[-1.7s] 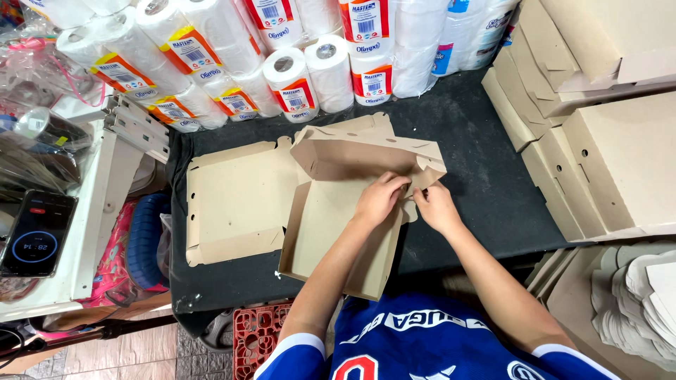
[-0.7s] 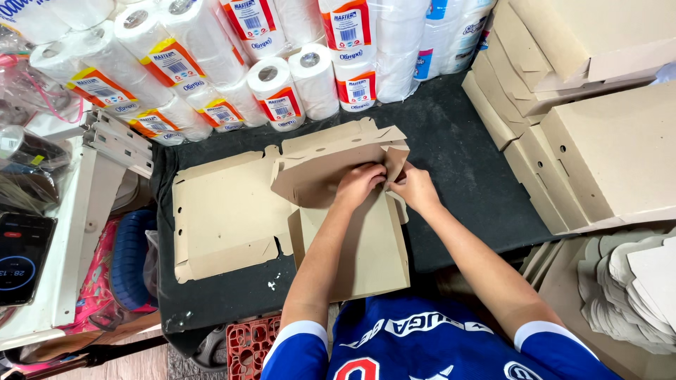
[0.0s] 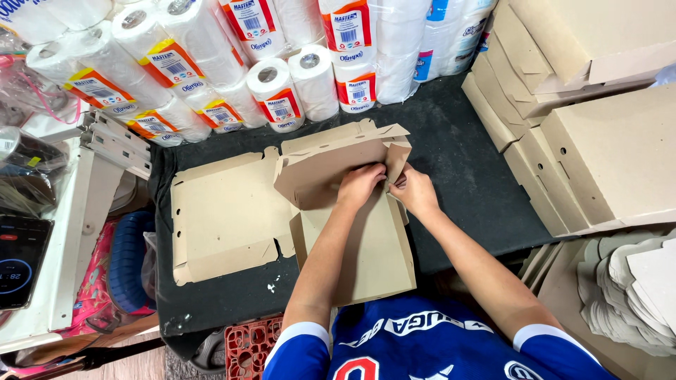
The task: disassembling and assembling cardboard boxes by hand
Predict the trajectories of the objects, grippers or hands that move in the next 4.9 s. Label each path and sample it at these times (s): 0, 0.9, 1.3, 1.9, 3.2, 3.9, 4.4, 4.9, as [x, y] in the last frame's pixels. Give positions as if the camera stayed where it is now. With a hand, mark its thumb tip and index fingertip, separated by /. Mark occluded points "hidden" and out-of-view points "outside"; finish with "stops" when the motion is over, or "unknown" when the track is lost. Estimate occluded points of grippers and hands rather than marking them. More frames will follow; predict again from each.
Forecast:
brown cardboard pizza box: [345, 207] [343, 195] [343, 191] [344, 193] [346, 191] [351, 199] [347, 187] [345, 181]
left hand: [385, 175]/[383, 173] [387, 191]/[385, 169] [388, 221]/[389, 207] [338, 212]/[338, 214] [292, 192]/[292, 201] [296, 195]/[296, 208] [294, 192]/[298, 204] [307, 193]/[295, 186]
right hand: [386, 184]/[397, 177] [389, 162]/[394, 159] [386, 149]/[392, 152] [380, 155]/[397, 156] [302, 199]/[297, 187] [301, 195]/[299, 179] [303, 188]/[297, 182] [305, 187]/[296, 175]

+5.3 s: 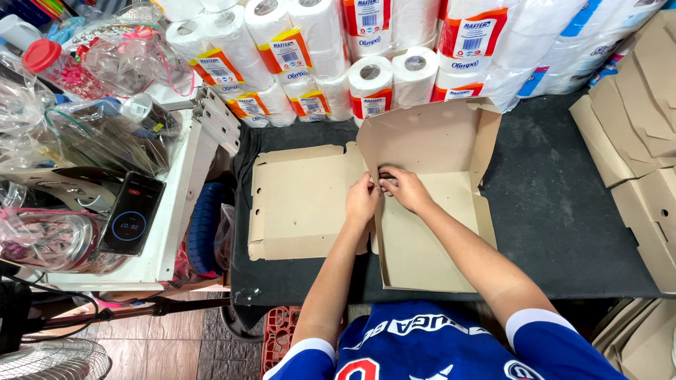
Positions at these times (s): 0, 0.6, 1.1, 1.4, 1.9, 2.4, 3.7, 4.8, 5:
left hand: [379, 189]/[373, 184] [376, 189]/[373, 190] [383, 191]/[374, 192] [379, 191]/[371, 194] [378, 190]/[371, 192] [378, 191]/[372, 193] [375, 186]/[373, 189] [373, 175]/[372, 176] [373, 177]/[370, 172]
right hand: [384, 180]/[378, 171] [385, 181]/[376, 175] [384, 183]/[382, 180] [381, 180]/[384, 180] [378, 179]/[379, 177] [381, 178]/[381, 177] [383, 176]/[384, 173] [382, 192]/[377, 173] [378, 200]/[374, 175]

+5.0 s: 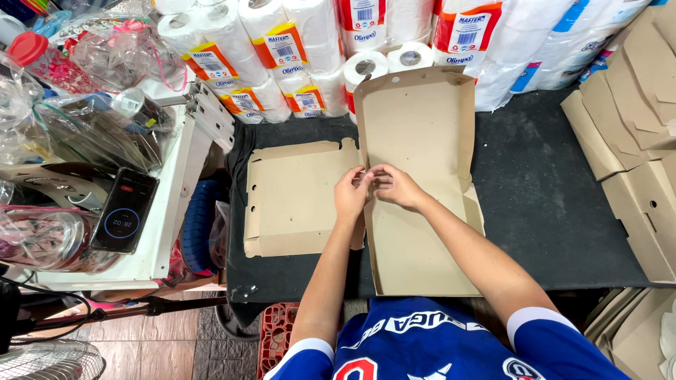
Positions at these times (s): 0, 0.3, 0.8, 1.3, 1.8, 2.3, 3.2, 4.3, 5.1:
brown cardboard pizza box: [418, 179] [409, 185] [349, 195] [351, 191] [358, 190] [362, 192] [361, 190] [345, 178] [346, 178]
left hand: [368, 173]/[365, 169] [361, 195]/[353, 178] [307, 223]/[299, 215] [325, 235]/[318, 234] [389, 237]/[385, 242] [441, 238]/[443, 237] [444, 240]/[446, 243] [397, 246]/[400, 247] [401, 246]/[402, 245]
right hand: [373, 196]/[369, 171] [373, 205]/[360, 180] [369, 223]/[358, 219] [425, 209]/[417, 205] [470, 218]/[467, 209] [466, 242]/[462, 234] [445, 236]/[438, 239] [405, 244]/[403, 247] [409, 243]/[404, 245]

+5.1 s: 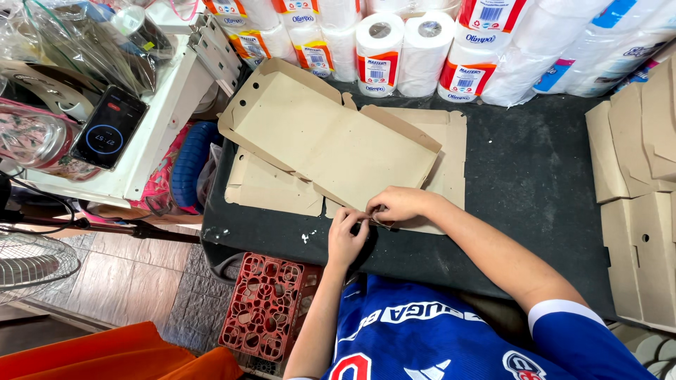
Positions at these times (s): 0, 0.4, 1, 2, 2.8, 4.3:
brown cardboard pizza box: [327, 140] [323, 143] [323, 144] [336, 145] [338, 154] [338, 153]
left hand: [367, 219]/[367, 218] [355, 224]/[351, 216] [349, 231]/[338, 222] [402, 194]/[407, 191] [422, 190]/[427, 190] [430, 186]/[423, 187]
right hand: [374, 218]/[371, 219] [373, 226]/[362, 231] [380, 244]/[379, 236] [421, 201]/[423, 193] [449, 194]/[446, 188] [438, 196]/[438, 194]

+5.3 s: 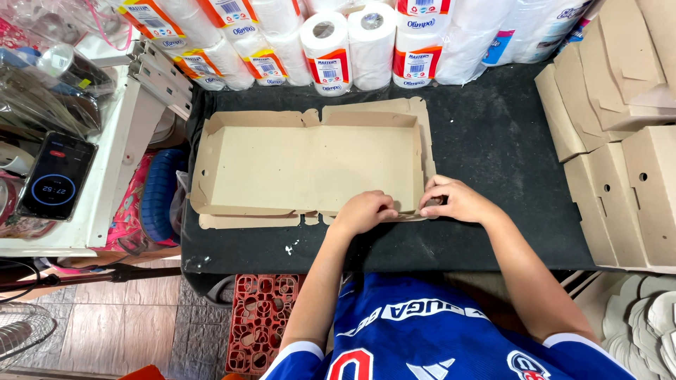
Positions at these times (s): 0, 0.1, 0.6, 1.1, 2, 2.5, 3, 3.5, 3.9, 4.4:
brown cardboard pizza box: [312, 167] [312, 170] [315, 179] [311, 176] [308, 179] [307, 179] [307, 178] [308, 178] [312, 181] [312, 183]
left hand: [395, 210]/[390, 212] [395, 218]/[391, 218] [395, 229]/[381, 233] [406, 167]/[416, 156] [399, 158]/[405, 158] [398, 160]/[403, 159] [401, 163]/[402, 161] [399, 162]/[399, 161] [399, 161]/[404, 154] [390, 178]/[398, 159]
right hand: [422, 212]/[421, 206] [417, 206]/[414, 200] [433, 148]/[421, 146] [423, 157]/[422, 152] [419, 163]/[416, 162] [418, 165]/[415, 165] [415, 166]/[415, 167] [418, 165]/[418, 165] [440, 169]/[439, 167] [434, 175]/[445, 155]

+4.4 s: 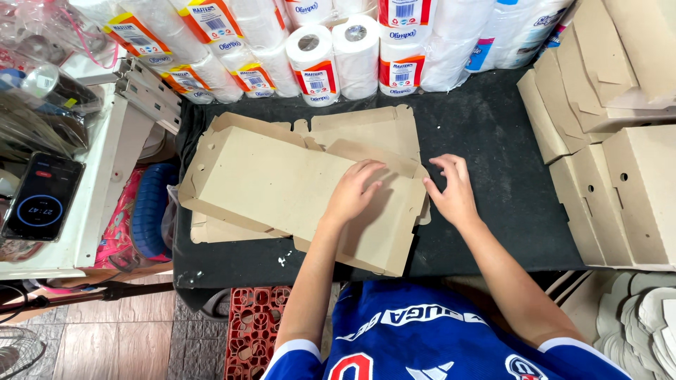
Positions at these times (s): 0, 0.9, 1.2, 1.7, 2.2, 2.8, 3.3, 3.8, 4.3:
brown cardboard pizza box: [303, 192] [302, 195] [303, 194] [301, 184] [278, 201] [305, 181] [306, 186] [299, 180] [296, 166]
left hand: [381, 185]/[388, 167] [220, 230]/[211, 208] [225, 226]/[225, 223] [148, 219]/[139, 213] [163, 170]/[164, 156] [211, 179]/[201, 165] [209, 214]/[197, 216] [189, 221]/[174, 202] [185, 205]/[161, 190]
right hand: [424, 180]/[434, 161] [416, 223]/[405, 214] [417, 219]/[409, 216] [452, 183]/[460, 172] [423, 175]/[422, 175] [423, 169]/[429, 168] [427, 179]/[433, 177] [429, 187]/[440, 164] [423, 174]/[439, 146]

